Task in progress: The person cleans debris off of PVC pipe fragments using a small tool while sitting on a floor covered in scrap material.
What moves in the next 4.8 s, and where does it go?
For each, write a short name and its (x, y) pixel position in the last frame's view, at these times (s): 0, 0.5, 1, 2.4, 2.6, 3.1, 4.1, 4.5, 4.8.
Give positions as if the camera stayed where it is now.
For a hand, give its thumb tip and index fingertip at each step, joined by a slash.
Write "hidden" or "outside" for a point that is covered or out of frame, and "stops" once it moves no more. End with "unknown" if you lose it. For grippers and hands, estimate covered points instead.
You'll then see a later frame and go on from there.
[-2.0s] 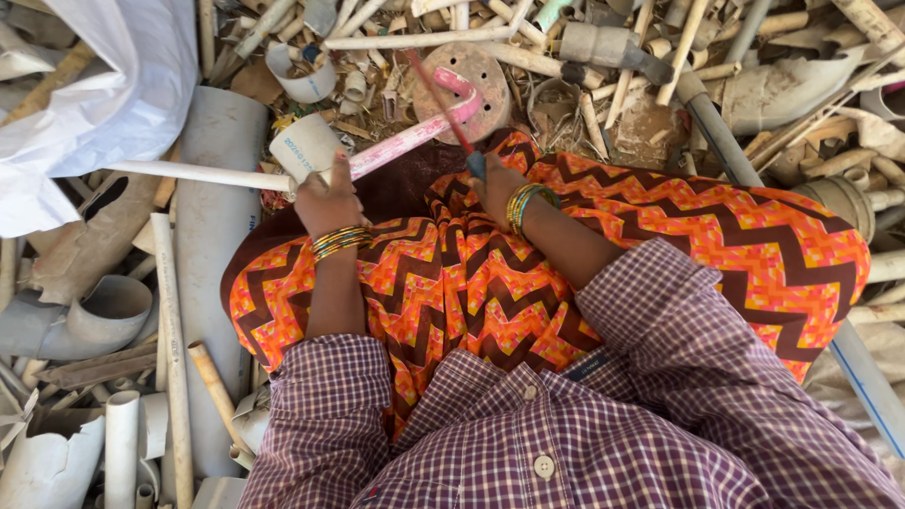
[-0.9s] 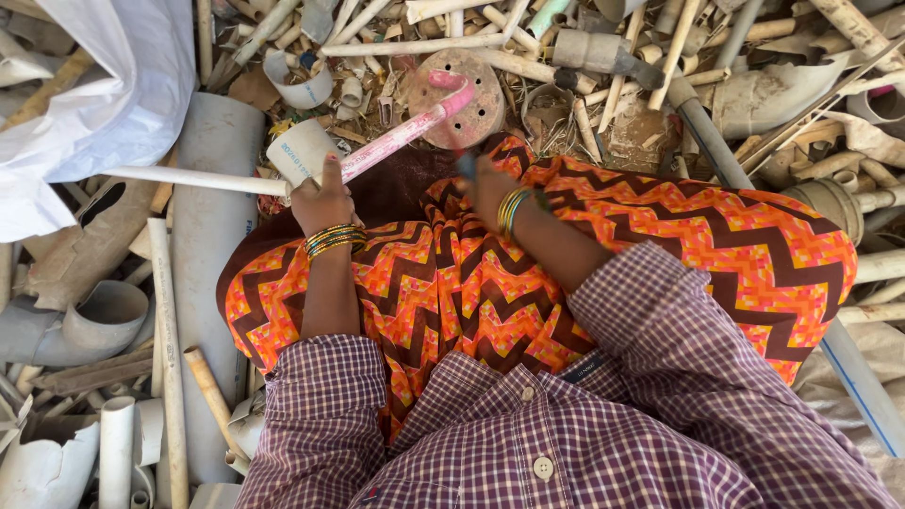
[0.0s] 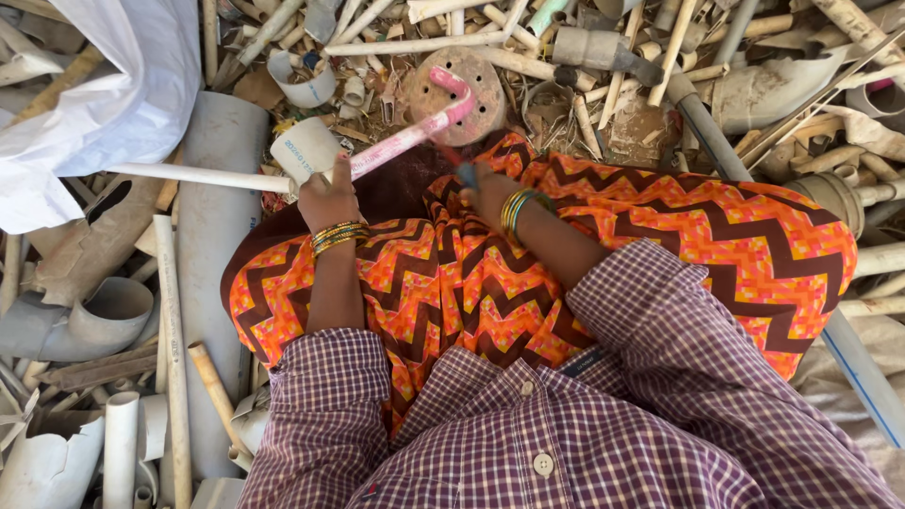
pink and white hooked PVC pipe: (413, 134) (416, 137) (403, 127) (421, 144) (416, 142) (420, 141) (380, 129) (400, 122) (449, 142)
red blade tool with blue grip: (450, 150) (457, 133) (411, 144) (415, 150) (394, 155) (415, 144) (489, 78) (534, 37) outside
left hand: (343, 155)/(347, 183) (343, 153)/(350, 183) (329, 156)/(341, 178) (367, 155)/(357, 188) (361, 156)/(353, 183) (359, 157)/(352, 185) (324, 152)/(340, 179) (333, 156)/(351, 184) (348, 157)/(360, 198)
right hand: (463, 190)/(477, 176) (502, 221)/(475, 190) (464, 196)/(478, 181) (450, 202)/(463, 182) (443, 219)/(458, 203) (459, 199)/(475, 181) (497, 143)/(521, 120) (518, 121)/(544, 99) (580, 99)/(601, 56)

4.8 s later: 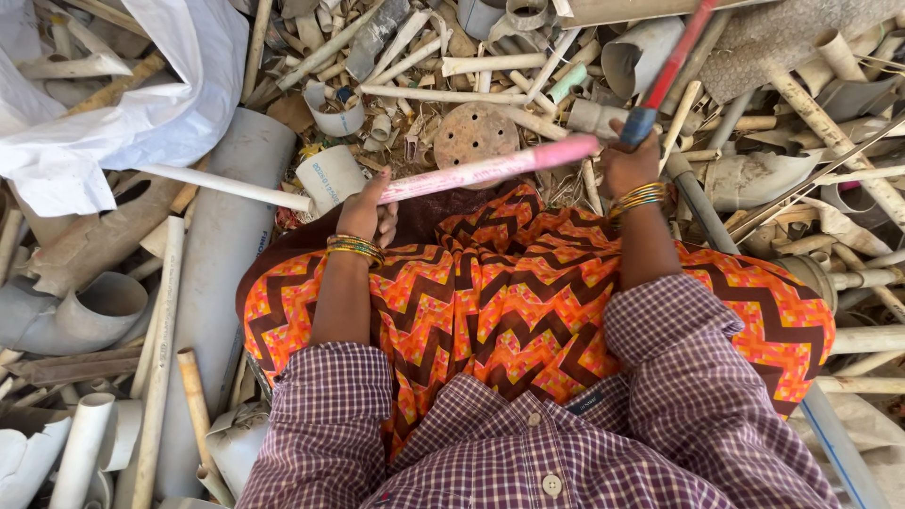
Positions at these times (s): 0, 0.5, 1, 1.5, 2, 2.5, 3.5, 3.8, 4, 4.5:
pink and white hooked PVC pipe: (481, 171) (517, 117) (523, 156) (472, 136) (475, 144) (473, 148) (488, 156) (496, 161) stops
red blade tool with blue grip: (670, 68) (647, 59) (630, 74) (558, 85) (474, 177) (500, 160) (514, 125) (466, 154) (449, 145) (504, 115)
left hand: (385, 170)/(388, 209) (423, 179)/(422, 196) (538, 245)/(513, 179) (436, 180)/(436, 152) (448, 188)/(438, 159) (453, 189)/(443, 157) (467, 199)/(456, 165) (476, 202)/(464, 167) (477, 202)/(464, 168) (479, 202)/(470, 164)
right hand: (600, 153)/(623, 119) (585, 147)/(598, 126) (543, 160)/(544, 155) (546, 186)/(555, 169) (492, 216)/(500, 184) (511, 204)/(517, 176) (537, 187)/(548, 162) (510, 216)/(512, 181) (508, 219)/(499, 173) (536, 191)/(538, 153)

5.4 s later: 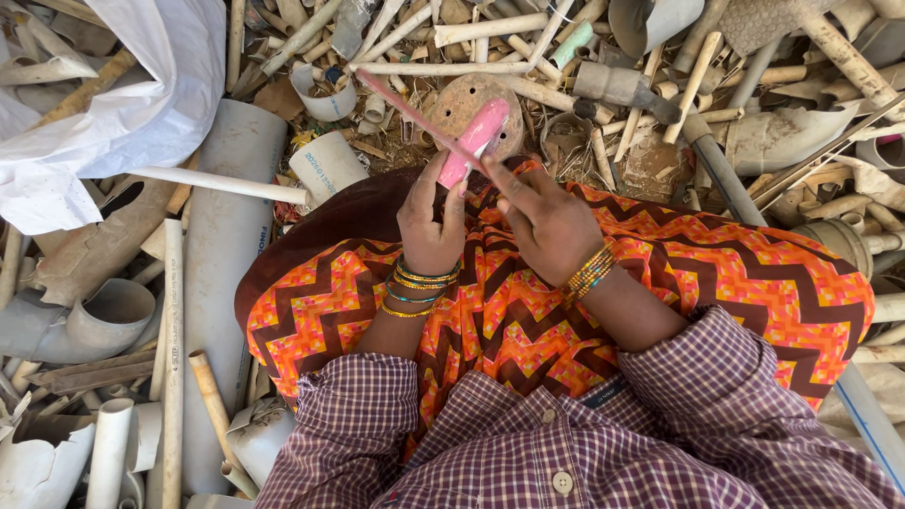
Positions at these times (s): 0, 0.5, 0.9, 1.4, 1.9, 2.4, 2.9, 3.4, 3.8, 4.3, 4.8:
pink and white hooked PVC pipe: (479, 134) (480, 137) (479, 130) (464, 122) (465, 131) (463, 123) (473, 138) (468, 125) (473, 123) (468, 123) (468, 129)
red blade tool with blue grip: (434, 131) (433, 131) (441, 120) (502, 85) (459, 139) (447, 116) (498, 134) (455, 114) (490, 90) (474, 98) (500, 142)
left hand: (460, 183)/(444, 150) (457, 183)/(444, 149) (452, 181)/(440, 148) (432, 174)/(424, 147) (436, 180)/(429, 149) (437, 182)/(426, 149) (438, 184)/(432, 152) (443, 181)/(434, 150) (440, 187)/(432, 155) (446, 185)/(433, 155) (441, 184)/(428, 149)
right hand: (506, 201)/(491, 152) (512, 202)/(491, 147) (508, 197)/(493, 149) (510, 173)/(518, 146) (490, 195)/(498, 164) (486, 191)/(496, 166) (511, 174)/(521, 161) (489, 181)/(498, 156) (504, 175)/(511, 161) (492, 175)/(502, 164) (486, 190)/(497, 188)

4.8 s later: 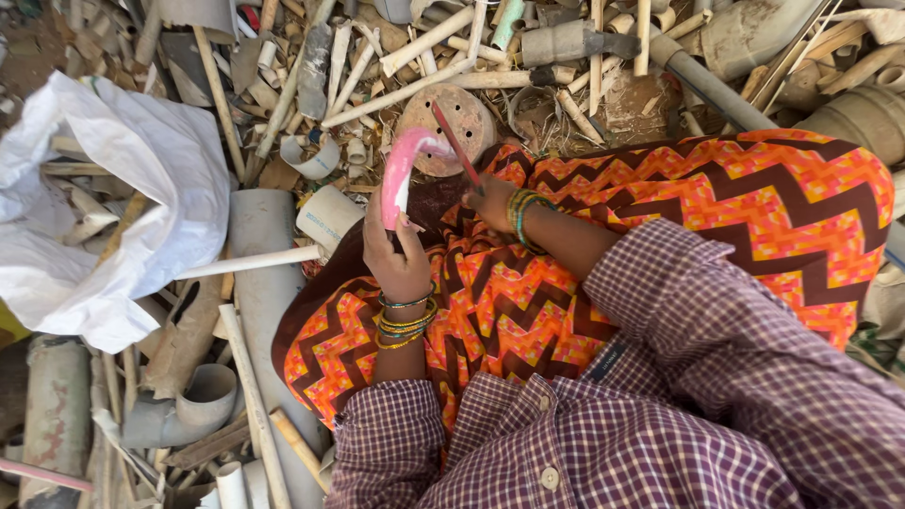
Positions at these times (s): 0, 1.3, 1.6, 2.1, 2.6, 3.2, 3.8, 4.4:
pink and white hooked PVC pipe: (404, 156) (427, 158) (428, 158) (427, 150) (431, 149) (423, 148) (424, 148) (421, 138)
red blade tool with blue grip: (457, 148) (414, 123) (411, 170) (400, 192) (418, 173) (401, 149) (395, 159) (434, 143)
left hand: (397, 214)/(376, 186) (445, 204)/(404, 175) (446, 205)/(408, 175) (443, 204)/(404, 172) (449, 198)/(411, 167) stops
right hand: (457, 198)/(471, 192) (469, 171)/(507, 161) (460, 200)/(492, 186) (455, 208)/(486, 192) (459, 199)/(485, 182) (449, 185)/(474, 178) (450, 192)/(482, 191) (465, 167)/(486, 160)

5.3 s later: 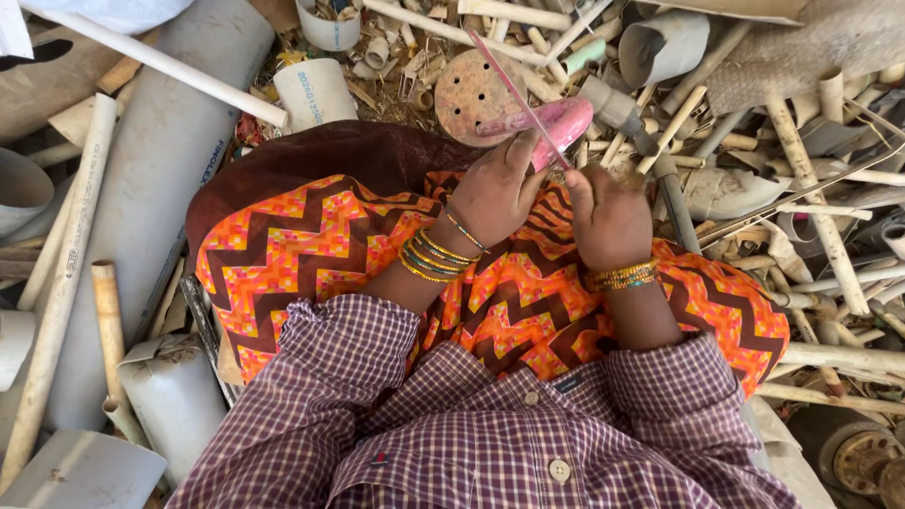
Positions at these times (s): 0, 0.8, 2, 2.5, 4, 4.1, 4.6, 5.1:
pink and white hooked PVC pipe: (561, 124) (549, 130) (552, 143) (551, 153) (562, 155) (562, 159) (563, 157) (544, 146)
red blade tool with blue grip: (529, 112) (525, 117) (556, 106) (603, 104) (503, 148) (500, 153) (516, 140) (524, 114)
left hand: (542, 174)/(533, 123) (529, 180)/(518, 134) (523, 196)/(517, 151) (520, 199)/(514, 156) (526, 209)/(525, 166) (528, 214)/(527, 169) (529, 211)/(530, 165) (522, 191)/(513, 151)
right hand: (575, 171)/(583, 183) (568, 184)/(568, 189) (588, 177)/(583, 200) (610, 143)/(612, 169) (565, 204)/(572, 210) (565, 203)/(581, 214) (580, 199)/(579, 201) (570, 187)/(571, 196)

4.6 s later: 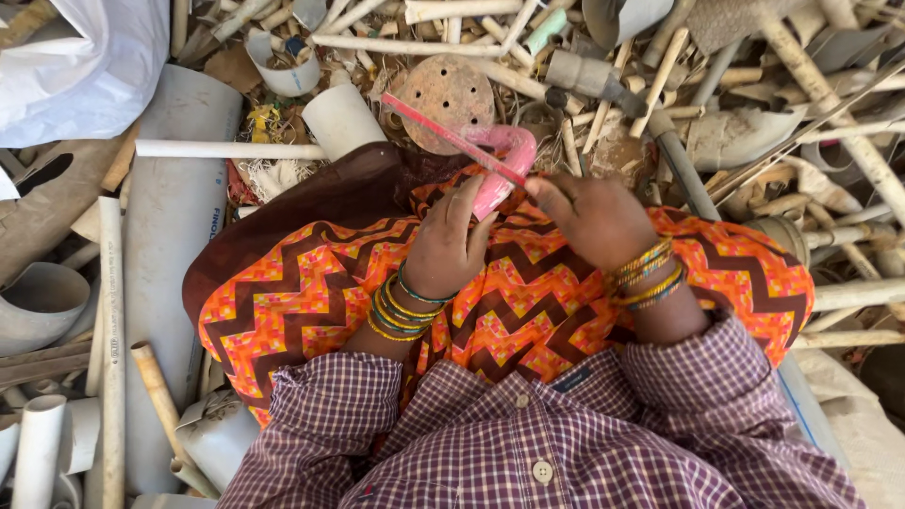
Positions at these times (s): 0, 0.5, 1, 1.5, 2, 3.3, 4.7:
pink and white hooked PVC pipe: (512, 156) (489, 150) (471, 113) (449, 98) (443, 105) (460, 128) (477, 128)
red blade tool with blue grip: (467, 147) (468, 120) (450, 102) (487, 30) (418, 106) (412, 141) (420, 123)
left hand: (492, 216)/(481, 171) (478, 198)/(459, 162) (462, 157)/(440, 124) (435, 151)/(417, 122) (435, 153)/(414, 118) (443, 181)/(425, 148) (459, 179)/(442, 133)
right hand: (541, 192)/(548, 190) (529, 182)/(538, 187) (498, 144)/(510, 139) (529, 102)/(532, 120) (461, 151)/(478, 137) (471, 178)/(500, 170) (477, 168)/(496, 168)

